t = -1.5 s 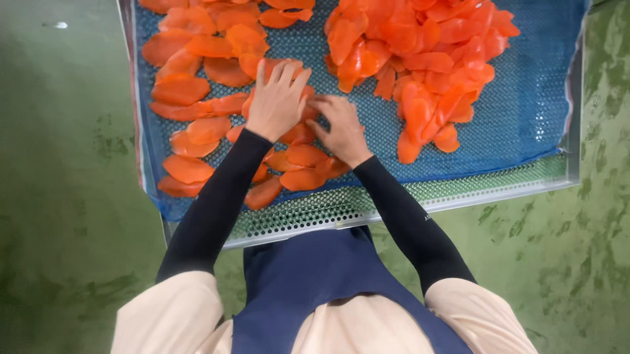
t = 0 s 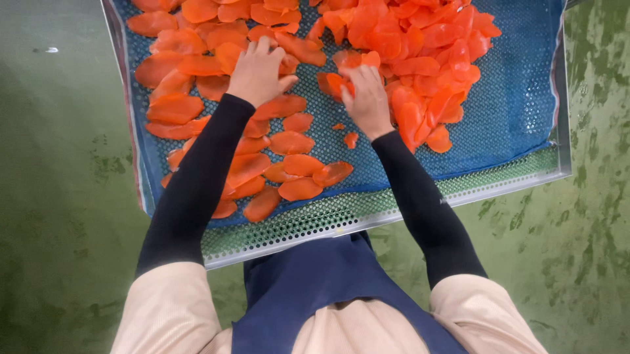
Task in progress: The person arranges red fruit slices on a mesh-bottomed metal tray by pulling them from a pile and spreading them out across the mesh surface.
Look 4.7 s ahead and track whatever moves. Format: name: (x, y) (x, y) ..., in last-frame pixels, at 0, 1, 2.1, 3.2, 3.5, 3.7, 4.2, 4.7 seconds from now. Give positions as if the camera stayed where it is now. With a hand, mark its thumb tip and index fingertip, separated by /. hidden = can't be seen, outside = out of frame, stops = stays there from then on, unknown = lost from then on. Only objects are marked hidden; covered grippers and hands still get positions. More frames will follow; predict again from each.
oval red fruit slice: (337, 87) (318, 88) (347, 108) (308, 120) stops
long red fruit slice: hidden hidden hidden hidden (387, 135) (369, 141) (318, 136) (318, 137)
oval red fruit slice: hidden hidden hidden hidden hidden hidden (347, 169) (332, 165)
left hand: (294, 76)/(278, 54) (309, 103)/(319, 65) (349, 107)/(349, 108) (375, 167)/(374, 143) (423, 153)/(394, 120) (402, 147)/(385, 134) (364, 169)/(346, 163) (348, 165)/(336, 163)
right hand: (346, 84)/(342, 66) (333, 82)/(336, 74) (356, 114)/(355, 108) (453, 127)/(460, 115) (411, 155)/(416, 135) (396, 171)/(395, 146) (355, 157)/(349, 135) (379, 137)/(378, 127)

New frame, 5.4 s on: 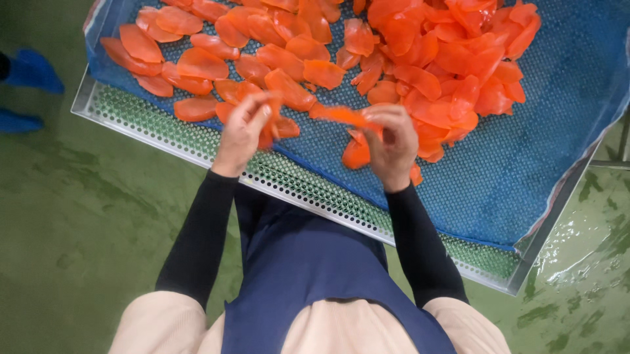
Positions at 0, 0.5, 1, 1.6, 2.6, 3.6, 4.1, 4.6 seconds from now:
long red fruit slice: (345, 116) (334, 94) stops
oval red fruit slice: (269, 110) (288, 111) (288, 111) (277, 107) (283, 110) stops
rounded orange-red fruit slice: hidden hidden hidden hidden (375, 113) (371, 140) stops
pointed red fruit slice: hidden hidden hidden hidden hidden hidden (429, 178) (423, 205)
left hand: (274, 112)/(284, 104) (354, 153)/(358, 136) (321, 152)/(336, 145) (332, 142)/(335, 120) (345, 171)/(342, 164) (380, 189)/(383, 173) (415, 199)/(418, 165) (414, 194)/(422, 191)
right hand: (355, 122)/(359, 114) (381, 162)/(386, 131) (417, 162)/(426, 153) (350, 166)/(358, 150) (398, 121)/(403, 112) (398, 200)/(405, 182) (440, 178)/(440, 174) (428, 208)/(431, 205)

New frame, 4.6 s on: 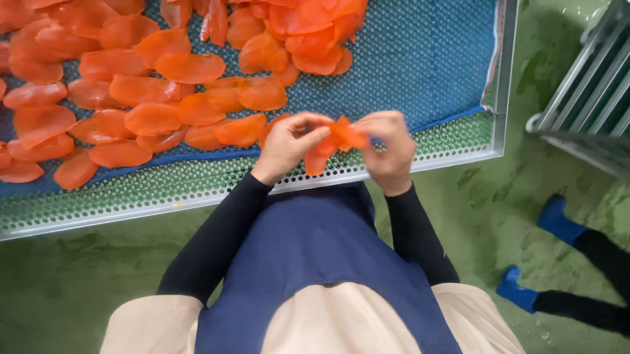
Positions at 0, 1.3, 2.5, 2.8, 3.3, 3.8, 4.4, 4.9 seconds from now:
oval orange-red fruit slice: hidden hidden hidden (340, 57) (355, 61) (457, 97) (468, 104) (466, 101)
pointed red fruit slice: (346, 134) (391, 129) stops
left hand: (328, 130)/(335, 121) (344, 140)/(341, 129) (306, 78)/(323, 47) (319, 67)/(322, 48) (318, 58)/(317, 10) (360, 75)/(362, 21) (414, 102)/(406, 90) (323, 98)/(315, 83)
right hand: (344, 139)/(346, 134) (348, 149)/(348, 125) (356, 93)/(358, 79) (338, 75)/(344, 69) (371, 65)/(380, 56) (480, 97)/(483, 84) (476, 108)/(489, 94) (369, 38)/(366, 12)

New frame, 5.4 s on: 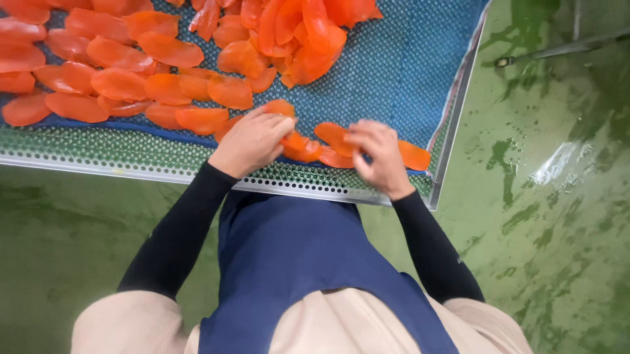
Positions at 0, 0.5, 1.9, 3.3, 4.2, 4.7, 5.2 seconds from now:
heap of red fruit slices: (300, 34) (300, 34) (300, 34) outside outside (393, 1) (393, 1)
small bunch of red fruit slices: hidden hidden hidden hidden hidden (338, 45) (304, 56)
left hand: (279, 143)/(283, 132) (303, 92)/(293, 51) (347, 78)/(360, 68) outside (363, 10)/outside (287, 19)/outside (213, 68)/(197, 38)
right hand: (352, 150)/(344, 141) (314, 71)/(308, 65) (403, 82)/(401, 73) (358, 48)/(353, 45) outside (347, 61)/(349, 23) (297, 69)/(301, 40)

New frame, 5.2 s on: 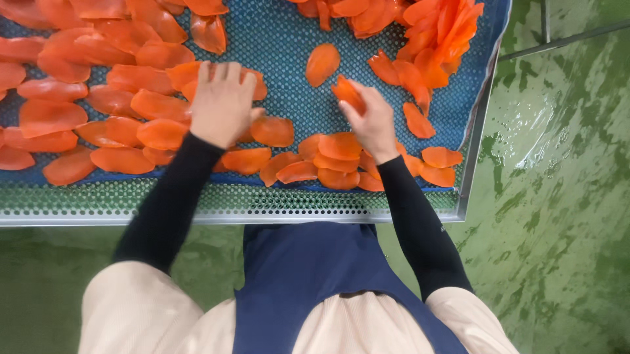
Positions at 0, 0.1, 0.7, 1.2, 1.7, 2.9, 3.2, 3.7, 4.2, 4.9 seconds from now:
heap of red fruit slices: (428, 29) (428, 29) (428, 29) (428, 29) (428, 29) (428, 29) (428, 29) (428, 29) (447, 39) (453, 50)
small bunch of red fruit slices: (348, 94) (348, 94) (304, 131) hidden hidden hidden hidden hidden hidden hidden
small stack of red fruit slices: hidden hidden (398, 75) (398, 75) (395, 78) (401, 109) (416, 119) (400, 128) stops
left hand: (258, 110)/(245, 85) (298, 118)/(276, 100) (270, 101)/(275, 95) (301, 102)/(308, 63) (351, 96)/(372, 69) (383, 118)/(394, 113) (410, 109)/(412, 104) (363, 146)/(363, 122) (425, 46)/(413, 27) (378, 105)/(392, 90)
right hand: (342, 106)/(346, 81) (338, 101)/(344, 84) (338, 109)/(310, 95) (313, 105)/(318, 98) (406, 94)/(410, 78) (403, 137)/(402, 112) (415, 110)/(410, 104) (402, 137)/(404, 129) (454, 54)/(475, 32) (400, 101)/(398, 94)

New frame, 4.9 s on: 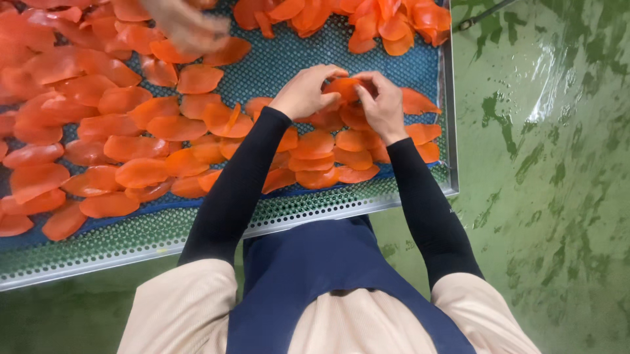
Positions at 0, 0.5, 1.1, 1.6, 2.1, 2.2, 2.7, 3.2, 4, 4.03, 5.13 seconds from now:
heap of red fruit slices: (394, 22) (394, 22) (392, 18) (365, 3) stops
small stack of red fruit slices: hidden hidden hidden hidden hidden hidden (327, 3) (297, 78) (286, 119) (286, 123) (291, 104)
left hand: (338, 94)/(348, 75) (322, 98)/(330, 85) (356, 43)/(346, 36) (250, 94)/(232, 78) (272, 67)/(267, 37) (285, 61)/(286, 38) (319, 9)/outside (303, 89)/(303, 60) (289, 116)/(288, 107) (287, 118)/(287, 107) (289, 114)/(273, 103)
right hand: (357, 85)/(354, 79) (372, 78)/(373, 73) (412, 27)/(411, 23) (361, 34)/(367, 30) (359, 66)/(368, 48) (371, 56)/(369, 55) (335, 36)/(337, 23) (306, 79)/(309, 64) (292, 137)/(297, 129) (295, 131)/(300, 122) (337, 95)/(340, 77)

